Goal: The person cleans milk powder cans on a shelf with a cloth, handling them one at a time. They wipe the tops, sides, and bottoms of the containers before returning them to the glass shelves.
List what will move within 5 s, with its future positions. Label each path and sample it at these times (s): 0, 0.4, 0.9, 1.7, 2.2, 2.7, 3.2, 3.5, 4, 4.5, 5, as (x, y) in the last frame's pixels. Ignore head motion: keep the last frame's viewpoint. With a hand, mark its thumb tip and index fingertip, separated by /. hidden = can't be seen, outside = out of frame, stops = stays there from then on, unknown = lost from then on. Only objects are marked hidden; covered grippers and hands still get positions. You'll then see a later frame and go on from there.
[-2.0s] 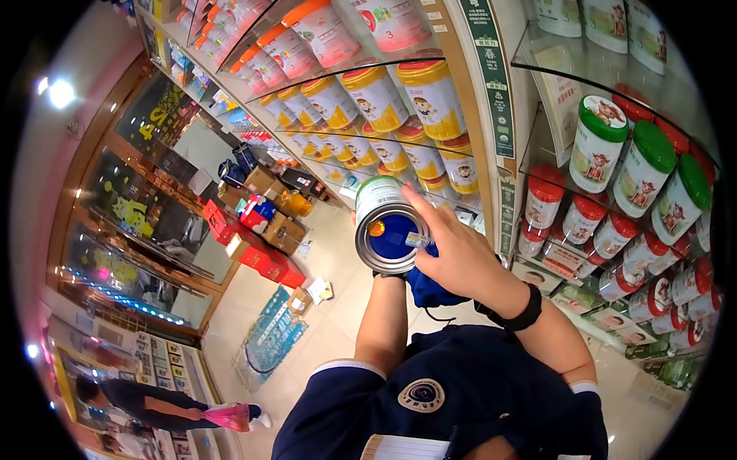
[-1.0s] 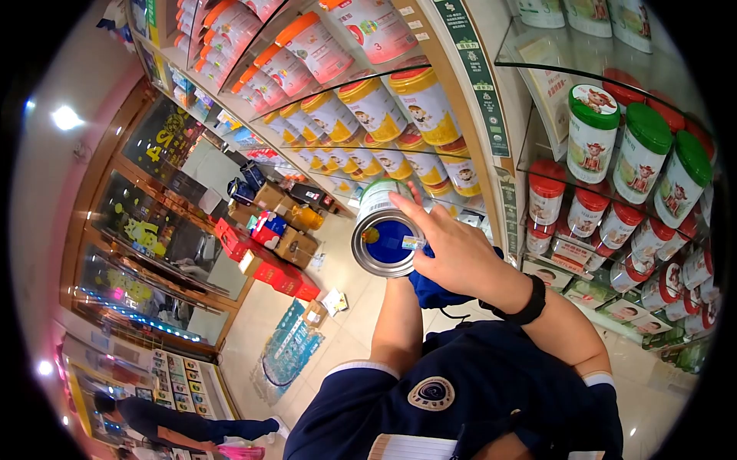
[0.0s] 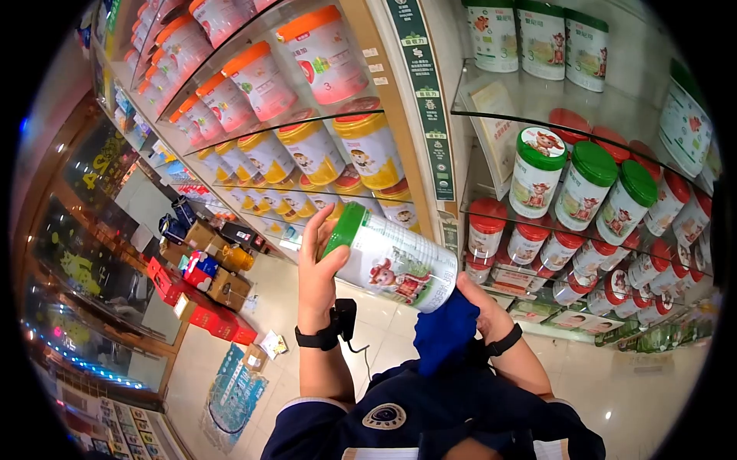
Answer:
white milk powder can with plain green lid: (389, 259) (416, 251) (451, 242) (488, 265) (483, 227) (478, 252) (459, 245) (441, 250) (445, 257) (461, 247) (479, 254)
blue cleaning cloth: (446, 331) (451, 331) (471, 335) (499, 263) (530, 264) (629, 86) (560, 94) (492, 83) (520, 101) (622, 118) (620, 49)
left hand: (345, 249)/(331, 205) (378, 250)/(352, 182) (444, 253)/(421, 197) (492, 299)/(477, 219) (501, 263)/(451, 180) (491, 279)/(456, 208) (473, 268)/(439, 207) (454, 272)/(419, 214) (454, 280)/(424, 221) (471, 276)/(442, 204) (491, 280)/(456, 212)
right hand: (462, 271)/(428, 264) (466, 278)/(436, 273) (493, 280)/(459, 272) (492, 231)/(500, 202) (498, 315)/(473, 281) (621, 45)/(629, 43) (550, 103)/(556, 74) (475, 92)/(478, 69) (538, 129)/(508, 95) (628, 132)/(622, 105) (628, 35)/(628, 25)

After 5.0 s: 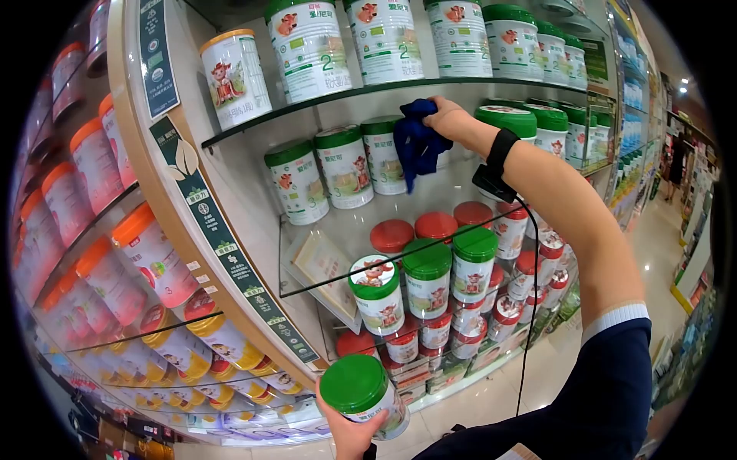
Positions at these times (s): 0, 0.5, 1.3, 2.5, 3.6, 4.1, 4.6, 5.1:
white milk powder can with plain green lid: (363, 397) (353, 388) (348, 227) (305, 205) stops
blue cleaning cloth: (419, 140) (437, 181) (521, 259) (522, 296) (512, 328) (476, 349) (463, 361) (469, 359)
white milk powder can with cow sticker on green lid: (378, 294) (378, 294) (378, 294) (378, 294) (384, 313) (302, 394) (262, 431) (269, 415)
left hand: (385, 412)/(324, 377) (378, 405)/(315, 371) (372, 213)/(313, 182) (320, 197)/(259, 182) (414, 311)/(349, 313) (276, 425)/(274, 376) (247, 456)/(243, 412) (250, 435)/(250, 394)
right hand: (425, 122)/(425, 108) (426, 197)/(421, 184) (541, 253)/(527, 236) (540, 289)/(537, 274) (533, 330)/(524, 309) (499, 346)/(486, 332) (484, 356)/(473, 344) (492, 355)/(480, 341)

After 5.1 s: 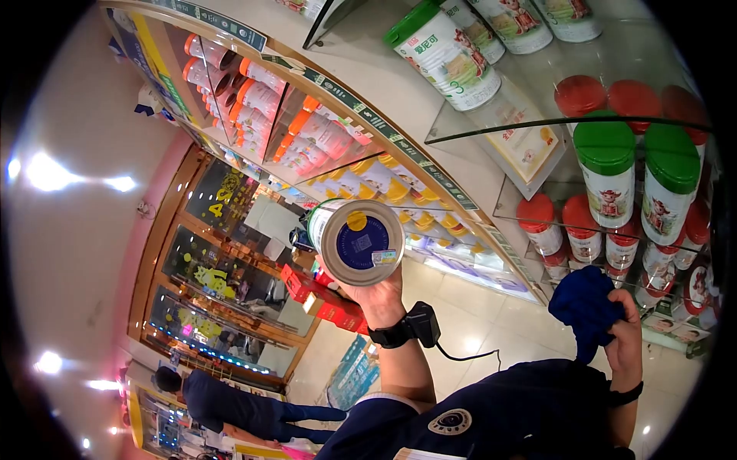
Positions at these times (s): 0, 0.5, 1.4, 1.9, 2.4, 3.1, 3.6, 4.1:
blue cleaning cloth: (585, 308) (597, 307) (600, 294) (597, 298) (584, 303) (552, 316) stops
white milk powder can with cow sticker on green lid: (356, 240) (359, 231) (344, 227) (349, 227) (340, 227) (315, 211) stops
left hand: (327, 249)/(344, 221) (322, 246)/(350, 210) (311, 245)/(334, 206) (316, 246)/(339, 209) (302, 235)/(333, 205) (282, 194)/(316, 191) stops
right hand: (607, 328)/(611, 299) (619, 322)/(622, 288) (625, 307)/(623, 270) (622, 312)/(619, 274) (609, 315)/(605, 277) (581, 320)/(570, 285) stops

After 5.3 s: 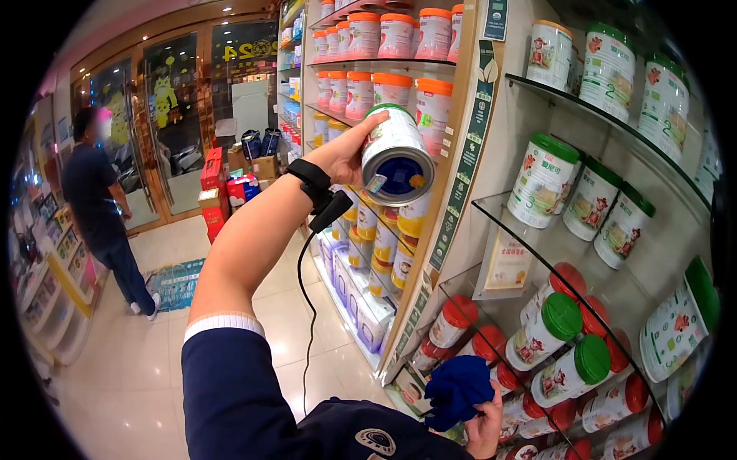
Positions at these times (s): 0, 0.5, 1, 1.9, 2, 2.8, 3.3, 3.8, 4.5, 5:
white milk powder can with plain green lid: (542, 181) (542, 181) (542, 181) (542, 181) (542, 181) (566, 199) (619, 237) (629, 242) (648, 254) (650, 265)
blue cleaning cloth: (458, 390) (458, 398) (480, 400) (575, 250) (571, 234) (571, 242) (613, 284) (619, 291) (628, 312) (615, 334)
white milk powder can with cow sticker on green lid: (395, 155) (399, 158) (412, 166) (410, 176) (398, 164) (373, 149) (394, 140) (394, 145) (394, 151) (384, 164)
left hand: (386, 114)/(399, 141) (386, 118)/(403, 143) (398, 119)/(422, 141) (384, 139)/(415, 153) (371, 129)/(403, 144) (350, 111)/(386, 128) (367, 104)/(404, 118) unknown
right hand: (477, 408)/(486, 380) (476, 415)/(485, 388) (497, 419)/(509, 391) (574, 169)/(605, 139) (560, 154)/(594, 130) (567, 162)/(596, 163) (626, 203)/(655, 207) (636, 210)/(664, 214) (663, 237)/(682, 241) (661, 274)/(672, 269)

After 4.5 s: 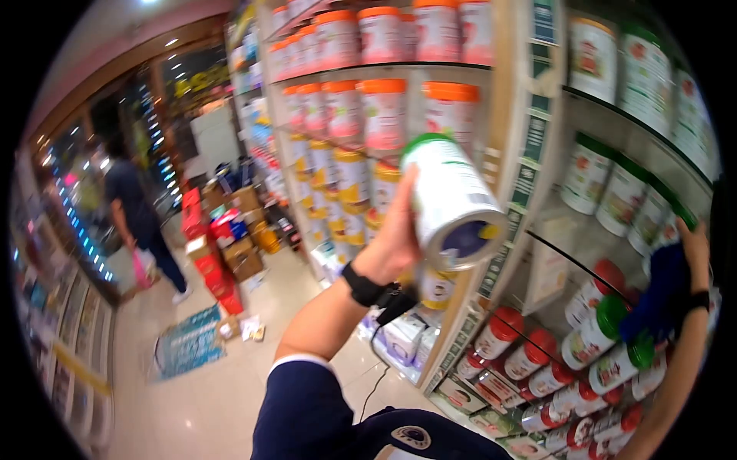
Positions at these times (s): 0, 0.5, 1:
white milk powder can with plain green lid: (671, 233) (678, 250) (677, 245)
blue cleaning cloth: (661, 292) (657, 321) (654, 318)
white milk powder can with cow sticker on green lid: (450, 200) (450, 225) (562, 246)
left hand: (410, 167)/(452, 174) (413, 197)/(446, 198) (545, 229)/(543, 203)
right hand: (685, 220)/(699, 219) (689, 261)/(697, 254) (680, 256)/(684, 259)

